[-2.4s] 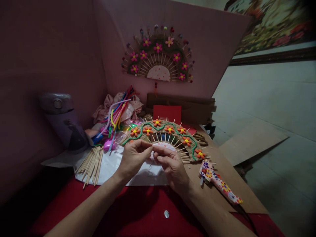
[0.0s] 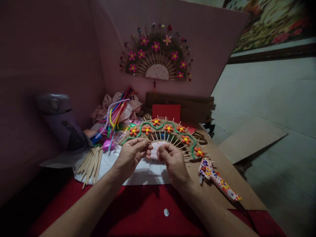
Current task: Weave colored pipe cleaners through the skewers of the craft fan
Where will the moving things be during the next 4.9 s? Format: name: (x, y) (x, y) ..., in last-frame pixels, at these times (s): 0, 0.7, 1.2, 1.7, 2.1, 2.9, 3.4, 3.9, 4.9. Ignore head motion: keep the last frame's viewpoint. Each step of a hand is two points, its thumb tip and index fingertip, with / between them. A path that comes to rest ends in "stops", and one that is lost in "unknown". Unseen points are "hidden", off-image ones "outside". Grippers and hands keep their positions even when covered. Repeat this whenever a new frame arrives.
left hand: (149, 141)/(150, 143) (156, 150)/(155, 146) (155, 151)/(154, 143) (157, 152)/(155, 144) (158, 155)/(157, 146) (155, 149)/(159, 153) (156, 151)/(157, 149) (159, 151)/(161, 154) (158, 151)/(158, 153)
right hand: (159, 147)/(160, 153) (157, 151)/(154, 153) (160, 147)/(156, 148) (163, 146)/(160, 149) (162, 151)/(158, 152) (161, 150)/(159, 150) (161, 151)/(158, 151) (164, 149)/(163, 154) (160, 152)/(158, 160)

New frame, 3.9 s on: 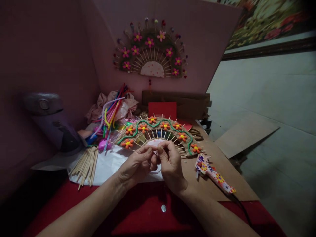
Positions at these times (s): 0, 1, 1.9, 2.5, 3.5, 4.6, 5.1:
short thin wooden stick: (154, 147) (152, 147) (152, 148) (149, 147) (152, 145) (172, 135) (267, 133)
left hand: (154, 149)/(157, 151) (153, 149)/(153, 151) (150, 148)/(143, 153) (149, 144)/(148, 150) (151, 148)/(149, 144) (170, 182)/(158, 187) (174, 204)/(168, 203)
right hand: (159, 146)/(159, 151) (155, 150)/(153, 158) (156, 148)/(154, 152) (152, 148)/(149, 150) (157, 147)/(156, 148) (178, 135)/(178, 142) (260, 120)/(260, 125)

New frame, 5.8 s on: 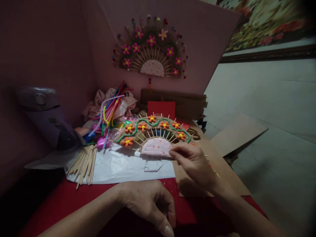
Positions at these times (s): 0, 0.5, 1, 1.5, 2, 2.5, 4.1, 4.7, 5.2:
yellow pipe cleaner: (104, 114) (104, 114) (104, 114) (104, 114) (104, 114) (104, 114) (126, 104) (165, 140) (152, 129)
lilac pipe cleaner: (102, 103) (102, 103) (102, 103) (102, 103) (102, 103) (102, 103) (104, 103) (156, 147) (166, 182)
short thin wooden stick: (170, 150) (177, 153) (183, 156) hidden hidden hidden hidden hidden hidden
left hand: outside/(176, 232) outside/(178, 227) outside/(179, 223) (176, 235)/(179, 220) (176, 207)/(174, 201) (167, 166)/(167, 168) (133, 114)/(129, 109) (163, 145)/(159, 135) (147, 143)/(150, 137)
right hand: (171, 152)/(169, 156) (158, 168)/(154, 170) (194, 160)/(185, 157) (189, 161)/(187, 164) (178, 162)/(177, 165) (164, 143)/(161, 145) (165, 151)/(162, 150) (166, 143)/(172, 131) (153, 162)/(156, 161)

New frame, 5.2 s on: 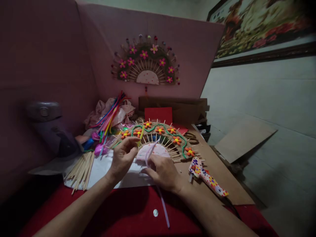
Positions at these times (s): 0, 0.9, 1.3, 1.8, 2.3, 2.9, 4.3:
yellow pipe cleaner: (141, 135) (157, 146) (170, 143) (161, 148) (158, 151) stops
lilac pipe cleaner: (159, 188) (145, 173) (151, 168) (154, 173) (147, 179) (134, 193) (134, 193)
left hand: (139, 148)/(141, 142) (151, 157)/(149, 157) (149, 167)/(146, 167) (150, 174)/(148, 175) (147, 176)/(145, 177) (114, 151)/(115, 150) (115, 150)/(115, 149)
right hand: (147, 168)/(149, 166) (153, 155)/(148, 154) (168, 141)/(165, 145) (160, 149)/(159, 155) (157, 150)/(156, 154) (156, 151)/(158, 159) (156, 151)/(158, 159)

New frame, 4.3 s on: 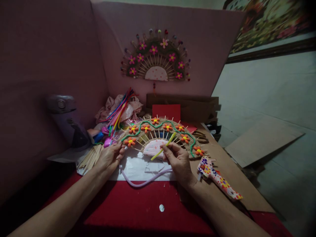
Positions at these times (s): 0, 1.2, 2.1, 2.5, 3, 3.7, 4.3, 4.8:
yellow pipe cleaner: (164, 147) (166, 143) (171, 147) (169, 151) (172, 157) (175, 153) (172, 149) (171, 149)
left hand: (122, 143)/(122, 142) (159, 157)/(155, 161) (154, 156)/(153, 159) (152, 154)/(153, 157) (152, 155)/(153, 156) (154, 155)/(152, 159) (154, 156)/(154, 160) (150, 158)/(151, 161)
right hand: (163, 146)/(164, 154) (163, 145)/(162, 149) (157, 153)/(156, 156) (156, 153)/(156, 157) (155, 153)/(156, 159) (155, 154)/(158, 158) (156, 153)/(156, 158) (155, 153)/(156, 161)

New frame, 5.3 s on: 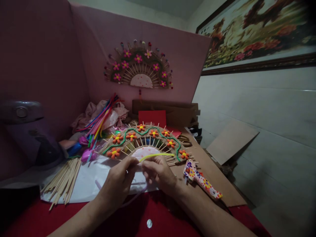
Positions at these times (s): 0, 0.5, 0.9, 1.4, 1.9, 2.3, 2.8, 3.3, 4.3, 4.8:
yellow pipe cleaner: (156, 155) (149, 171) (142, 171) (143, 170) (143, 159) (142, 158) (139, 154) (157, 167) (151, 179) (156, 178)
left hand: (136, 167)/(138, 166) (135, 165)/(134, 168) (136, 167)/(133, 172) (134, 166)/(132, 173) (136, 159)/(131, 168) (136, 159)/(130, 167) (134, 160)/(130, 164) (139, 160)/(137, 164) (141, 166)/(140, 171) (139, 163)/(136, 167)
right hand: (144, 162)/(144, 168) (152, 154)/(153, 156) (149, 172)/(149, 175) (152, 170)/(150, 171) (148, 162)/(148, 163) (149, 162)/(146, 164) (145, 158)/(141, 157) (145, 161)/(142, 163) (146, 166)/(143, 170) (143, 167)/(144, 171)

